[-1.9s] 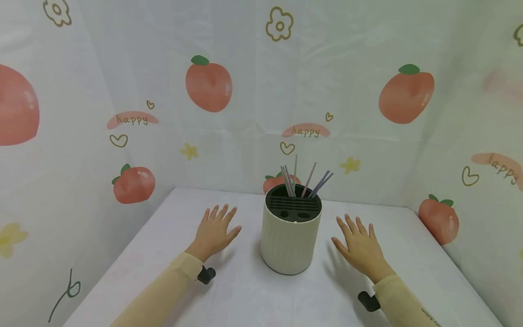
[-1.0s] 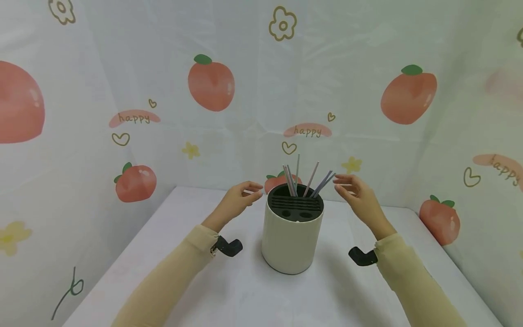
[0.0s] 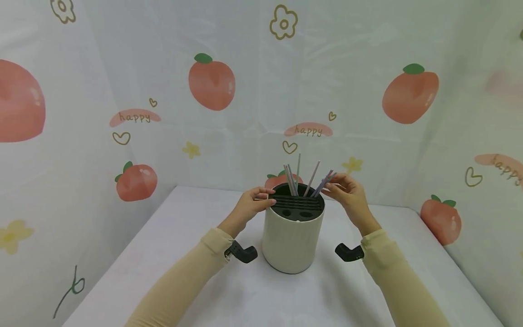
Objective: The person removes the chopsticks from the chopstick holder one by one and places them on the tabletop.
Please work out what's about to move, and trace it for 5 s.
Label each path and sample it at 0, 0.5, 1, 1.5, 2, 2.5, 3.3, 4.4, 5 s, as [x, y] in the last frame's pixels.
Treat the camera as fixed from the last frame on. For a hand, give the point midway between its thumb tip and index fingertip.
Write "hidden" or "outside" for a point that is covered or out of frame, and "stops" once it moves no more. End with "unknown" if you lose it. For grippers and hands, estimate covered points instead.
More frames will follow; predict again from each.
light blue chopstick: [322, 184] [322, 184] [330, 173] [389, 150] [351, 237] [334, 257] [330, 259] stops
right hand: [327, 185] [326, 184] [340, 163] [412, 119] [351, 202] [331, 227] [326, 232] [338, 175] [325, 185]

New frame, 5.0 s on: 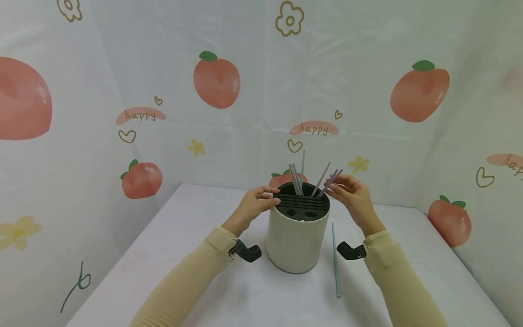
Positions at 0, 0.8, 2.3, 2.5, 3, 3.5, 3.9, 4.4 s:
purple chopstick: [331, 183] [341, 167] [346, 260] stops
right hand: [331, 185] [349, 156] [342, 235] [340, 236] [339, 238] [340, 227] [345, 182] [333, 184]

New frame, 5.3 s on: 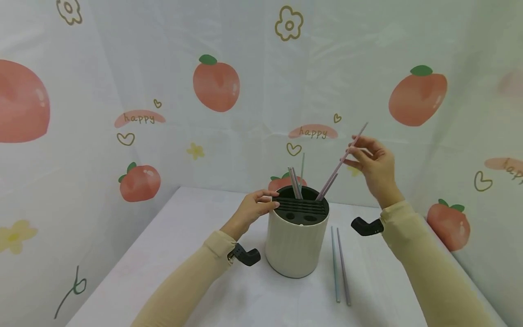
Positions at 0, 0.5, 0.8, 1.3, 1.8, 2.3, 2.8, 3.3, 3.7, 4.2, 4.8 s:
pink chopstick: [343, 160] [384, 165] [371, 228] [357, 266] [354, 271] stops
purple chopstick: [328, 187] [328, 187] [328, 187] [328, 187] [328, 187] [328, 187] [328, 187] [328, 187] [328, 187] [328, 187] [333, 173]
right hand: [351, 146] [396, 136] [371, 197] [352, 239] [348, 245] [348, 246] [347, 244] [347, 189] [339, 178] [324, 191] [336, 164]

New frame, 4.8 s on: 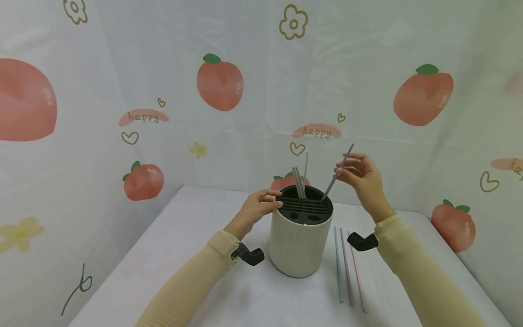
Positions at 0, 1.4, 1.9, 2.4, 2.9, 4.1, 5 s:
purple chopstick: [337, 173] [372, 267] [369, 273] stops
light blue chopstick: [301, 183] [301, 183] [301, 183] [301, 183] [301, 183] [301, 183] [318, 171]
right hand: [341, 164] [368, 241] [361, 247] [359, 249] [359, 247] [300, 186] [316, 168]

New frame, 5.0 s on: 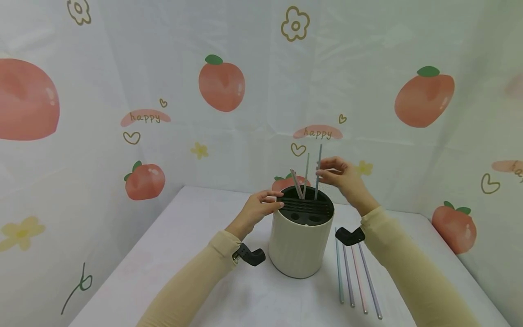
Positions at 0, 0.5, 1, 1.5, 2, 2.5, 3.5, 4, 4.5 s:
light blue chopstick: [319, 172] [385, 156] [382, 243] [378, 273] stops
right hand: [317, 169] [396, 140] [377, 220] [370, 251] [368, 254] [368, 255] [340, 174] [303, 181] [296, 188]

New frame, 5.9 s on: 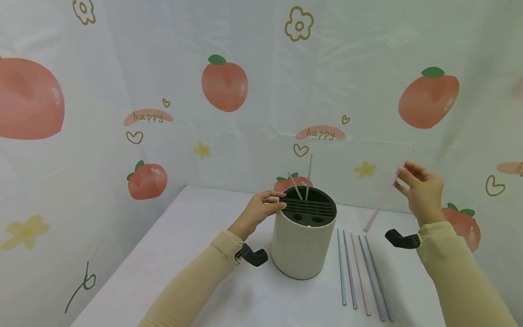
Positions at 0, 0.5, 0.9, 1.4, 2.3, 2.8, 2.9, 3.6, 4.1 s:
pink chopstick: [387, 195] [392, 262] [391, 278] [387, 279] [386, 280] [389, 286] stops
right hand: [401, 167] [385, 238] [384, 254] [380, 258] [379, 255] [370, 193] [361, 182] [299, 180] [294, 190]

